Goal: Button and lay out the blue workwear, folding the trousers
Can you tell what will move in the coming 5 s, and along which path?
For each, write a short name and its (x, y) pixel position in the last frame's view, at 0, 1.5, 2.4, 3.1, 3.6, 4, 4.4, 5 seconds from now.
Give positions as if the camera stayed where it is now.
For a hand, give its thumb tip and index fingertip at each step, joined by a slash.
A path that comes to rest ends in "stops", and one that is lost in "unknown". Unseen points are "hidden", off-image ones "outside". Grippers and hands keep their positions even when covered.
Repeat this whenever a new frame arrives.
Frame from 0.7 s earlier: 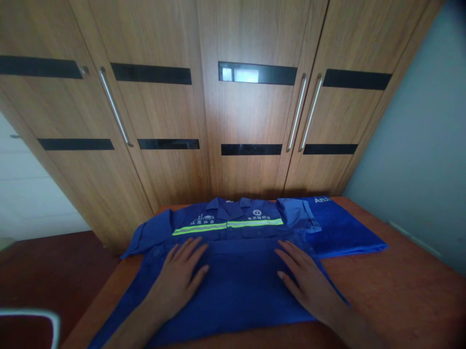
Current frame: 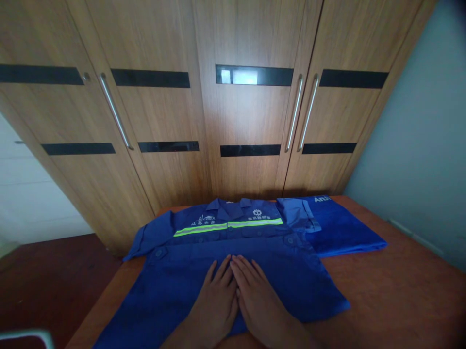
blue work shirt with reflective stripe: (229, 268) (224, 271) (224, 274) (222, 278) stops
left hand: (236, 297)/(250, 270) (215, 312)/(220, 275) (214, 312)/(219, 275) (141, 238)/(129, 238) unknown

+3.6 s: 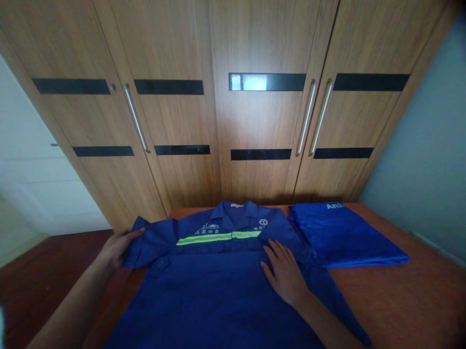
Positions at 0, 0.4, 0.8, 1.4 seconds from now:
right hand: (264, 263)/(263, 247) (265, 263)/(263, 247) (265, 263)/(263, 248) (269, 230)/(272, 219)

